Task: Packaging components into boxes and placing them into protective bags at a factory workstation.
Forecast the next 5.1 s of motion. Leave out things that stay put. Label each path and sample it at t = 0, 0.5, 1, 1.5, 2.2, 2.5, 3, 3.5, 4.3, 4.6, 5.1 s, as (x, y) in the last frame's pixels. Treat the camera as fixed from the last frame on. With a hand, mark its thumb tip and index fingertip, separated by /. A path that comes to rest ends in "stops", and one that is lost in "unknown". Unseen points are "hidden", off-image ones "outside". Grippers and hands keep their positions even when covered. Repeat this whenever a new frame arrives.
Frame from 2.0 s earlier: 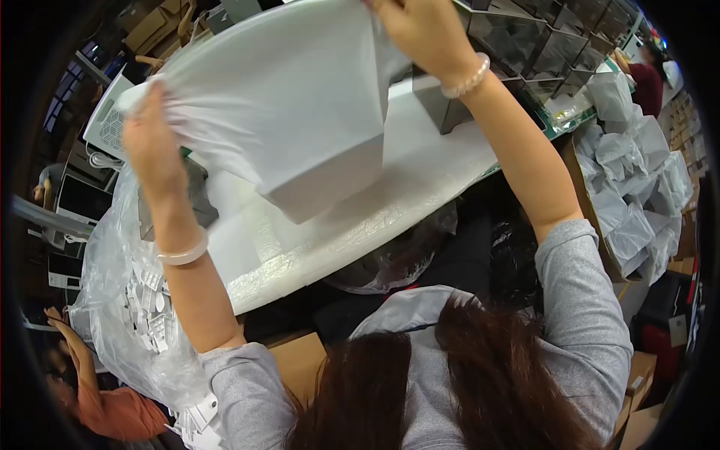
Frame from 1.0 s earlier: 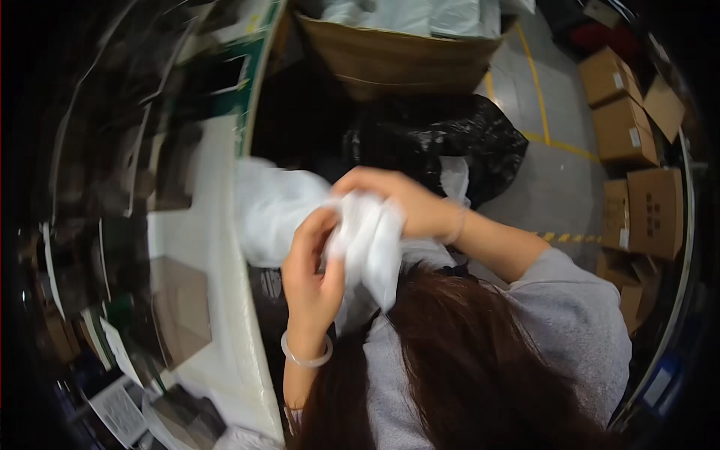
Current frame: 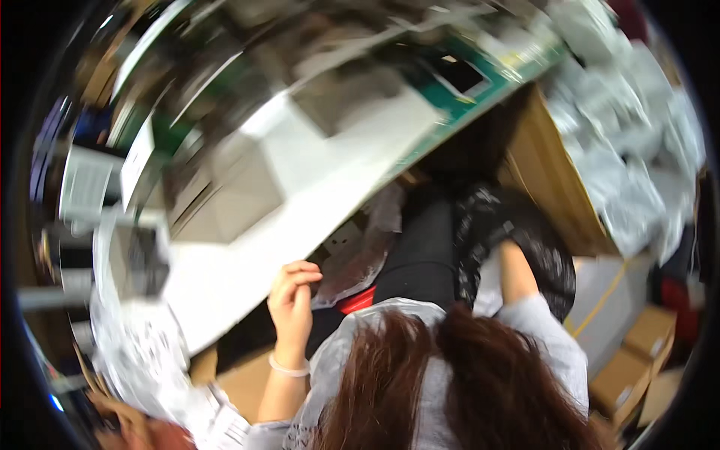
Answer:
smoky transparent tank: (225, 191) (225, 191) (280, 173) (302, 180) (289, 206) (289, 206) (289, 206) (289, 206) (289, 206) (289, 206) (291, 221)
white plastic lid: hidden hidden hidden hidden hidden hidden hidden hidden (206, 411) (221, 372) (235, 215)
small blue plug: hidden hidden hidden hidden (286, 209) (332, 159) hidden hidden hidden hidden hidden
left hand: (299, 284)/(311, 280) (263, 222)/(237, 207) (144, 254)/(141, 247) (146, 261)/(146, 257) (205, 278)/(196, 241) (193, 238)/(203, 227) (192, 245)/(202, 236) (209, 315)/(195, 315) (195, 412)/(188, 410) (227, 350)/(221, 341) (228, 236)/(240, 214)
right hand: (479, 199)/(472, 197) (470, 198)/(453, 179) (382, 168)/(390, 117) (391, 165)/(369, 129) (297, 211)/(279, 201) (343, 163)/(336, 156) (370, 165)/(360, 157) (350, 96)/(352, 94) (276, 336)/(209, 322) (239, 316)/(183, 222) (402, 133)/(396, 108)

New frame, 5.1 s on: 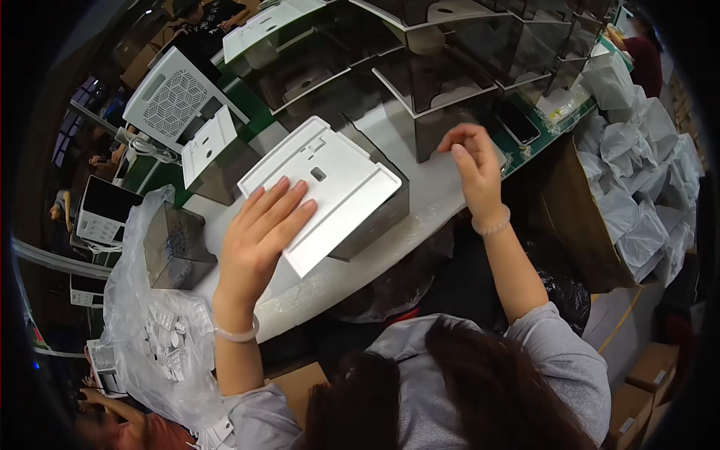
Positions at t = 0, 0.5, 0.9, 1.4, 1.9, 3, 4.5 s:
smoky transparent tank: (362, 214) (353, 238) (351, 247) (337, 233) (337, 233) (337, 233) (190, 213)
smoky tank with white lid: (216, 160) (216, 160) (216, 160) (233, 166) (237, 139) (228, 130) hidden
white plastic lid: (321, 191) (326, 198) (330, 209) (352, 223) (352, 223) (352, 223) (168, 192)
left hand: (292, 227)/(310, 206) (275, 232)/(313, 213) (350, 240)/(352, 192) (244, 188)/(208, 181) (245, 157)/(205, 159) (256, 157)/(261, 170) (176, 215)/(165, 212)
right hand: (457, 151)/(452, 131) (443, 175)/(440, 169) (455, 177)/(453, 173) (481, 182)/(480, 179) (505, 194)/(503, 195) (493, 204)/(493, 203) (639, 210)/(638, 221)

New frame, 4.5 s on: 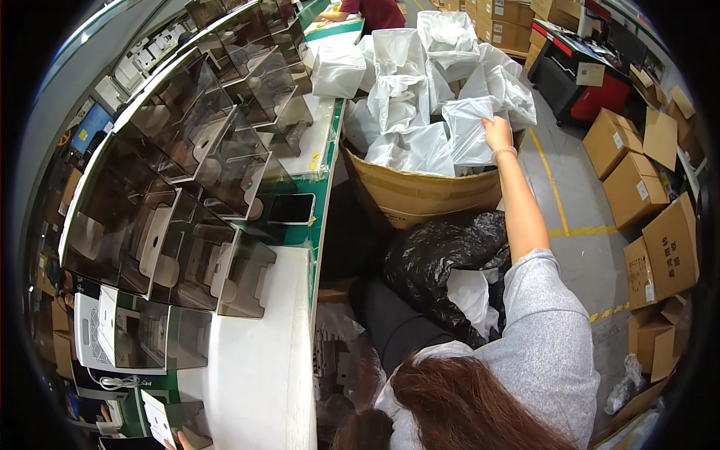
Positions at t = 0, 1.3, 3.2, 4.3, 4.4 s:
smoky transparent tank: (186, 425) (203, 398) stops
white plastic lid: (158, 420) (177, 392) stops
white plastic bag: (472, 129) (246, 373) (488, 267) hidden hidden
smoky transparent tank: (472, 133) (260, 367) (244, 373) (297, 293) (288, 306)
left hand: (179, 433)/(169, 436) (231, 411)/(232, 412) (344, 354)/(361, 351) (218, 427)/(200, 419) (208, 435)/(197, 429)
right hand: (481, 116)/(489, 123) (236, 310)/(222, 307) (463, 252)/(452, 256) (334, 271)/(312, 251) (330, 276)/(312, 252)

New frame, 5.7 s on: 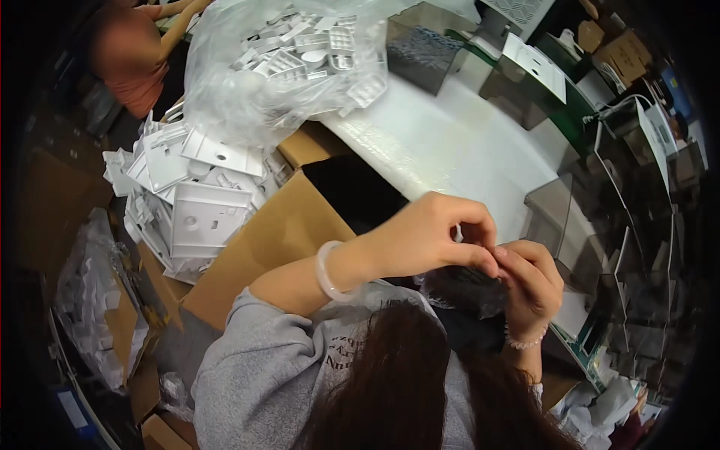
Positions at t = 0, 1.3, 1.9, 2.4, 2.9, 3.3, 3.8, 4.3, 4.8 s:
smoky transparent tank: (520, 90) (520, 90) (520, 90) (520, 90) (520, 90) (520, 90) (487, 98) (454, 102) (454, 102)
white plastic lid: (536, 65) (536, 65) (536, 65) (536, 65) (536, 65) (536, 65) (524, 76) (475, 77) (475, 77)
smoky transparent tank: (568, 231) (568, 231) (545, 248) (522, 230) (527, 237) (543, 242) stops
white plastic lid: (209, 222) (277, 104) (569, 210) (550, 199) (554, 208) (551, 243) stops
bundled white power cord: hidden hidden (546, 9) (546, 9) (546, 9) (546, 9) (546, 9) outside outside
left hand: (484, 256)/(482, 240) (221, 143)/(225, 121) (532, 168)/(553, 193) (510, 152)/(531, 182) (513, 249)/(536, 243) (490, 94)/(474, 39) (489, 86)/(479, 49) (464, 1)/(461, 3) (478, 4)/(473, 3)
right hand: (502, 265)/(508, 248) (529, 237)/(531, 231) (576, 286)/(575, 289) (542, 277)/(543, 281) (543, 288)/(544, 291) (541, 307)/(540, 310) (541, 325)/(539, 329) (534, 334)/(532, 337) (532, 332)/(530, 334)

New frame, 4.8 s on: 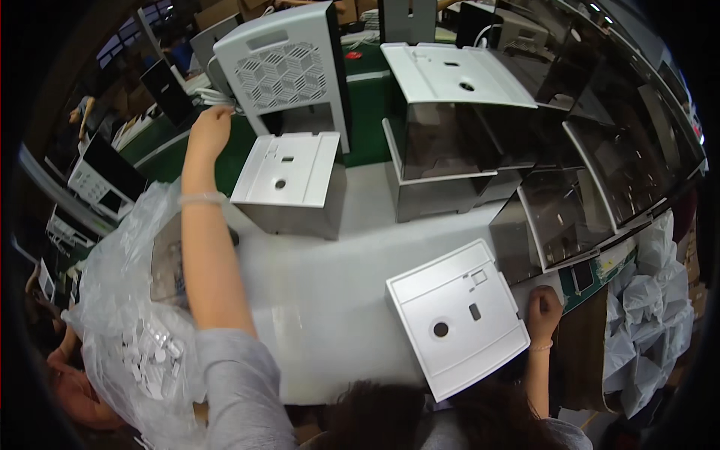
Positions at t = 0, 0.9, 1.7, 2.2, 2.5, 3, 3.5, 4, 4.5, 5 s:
smoky transparent tank: (295, 208) (299, 159) (321, 122) hidden hidden hidden hidden hidden hidden hidden
white plastic lid: (287, 169) (289, 121) hidden hidden hidden hidden hidden hidden hidden hidden
smoky transparent tank: (452, 323) (452, 323) (452, 323) (452, 323) (417, 324) (317, 219) (237, 186) (317, 198) stops
white plastic lid: (458, 318) (458, 318) (458, 318) (458, 318) (420, 289) (296, 181) (214, 154) (347, 174) stops
bundled white power cord: (212, 100) (246, 93) (246, 93) hidden hidden hidden hidden hidden hidden hidden
white plastic bag: hidden hidden hidden hidden (677, 322) (665, 315) (680, 307) (563, 382) (451, 294) (463, 279)
smoky transparent tank: hidden hidden hidden hidden hidden (658, 313) (675, 304) (527, 362) (431, 262) (447, 271)
left hand: (223, 116)/(221, 115) (305, 161)/(263, 137) (343, 141)/(334, 156) (311, 181)/(303, 197) (295, 282)/(309, 220) (231, 236)/(214, 212) (205, 181)/(195, 171) (361, 375)/(363, 283) (365, 259)/(357, 262) (348, 178)/(340, 189)
right hand: (533, 292)/(534, 295) (528, 289)/(530, 292) (528, 303)/(529, 305) (503, 293)/(507, 292) (573, 282)/(575, 283) (650, 295)/(653, 300) (679, 310)/(676, 315) (596, 320)/(586, 316) (492, 221)/(481, 203) (494, 172)/(492, 144)

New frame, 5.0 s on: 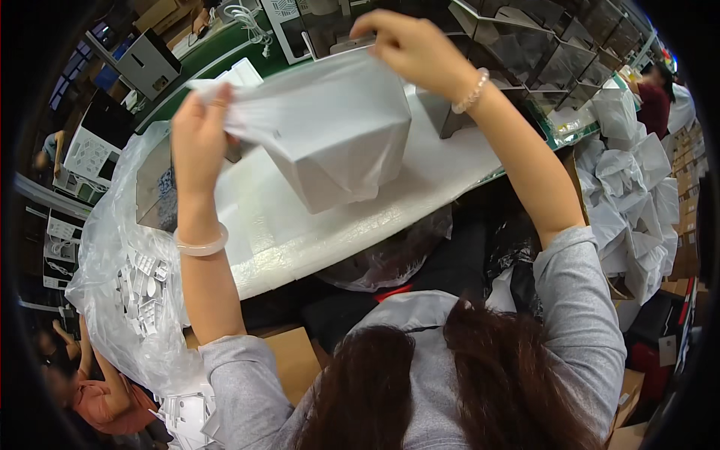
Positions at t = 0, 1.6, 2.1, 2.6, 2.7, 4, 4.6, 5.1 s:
white plastic bag: (326, 129) (586, 278) (491, 312) (510, 307) (524, 285) stops
smoky transparent tank: (343, 146) (442, 137) (442, 137) (442, 137) (442, 137) (417, 157) (407, 148) (407, 148)
small blue plug: hidden hidden hidden hidden hidden hidden (388, 209) (407, 127)
left hand: (232, 89)/(236, 104) (475, 259)/(488, 261) (465, 290)/(481, 282) (356, 234)/(366, 214) (344, 189)/(337, 154) (201, 168)/(195, 164) (398, 217)/(383, 208) (320, 195)/(328, 198)
right hand: (369, 50)/(362, 29) (539, 312)/(541, 305) (482, 260)/(489, 256) (503, 312)/(503, 306) (504, 304)/(498, 300) (456, 197)/(469, 161) (398, 235)/(391, 209) (421, 140)/(412, 130)

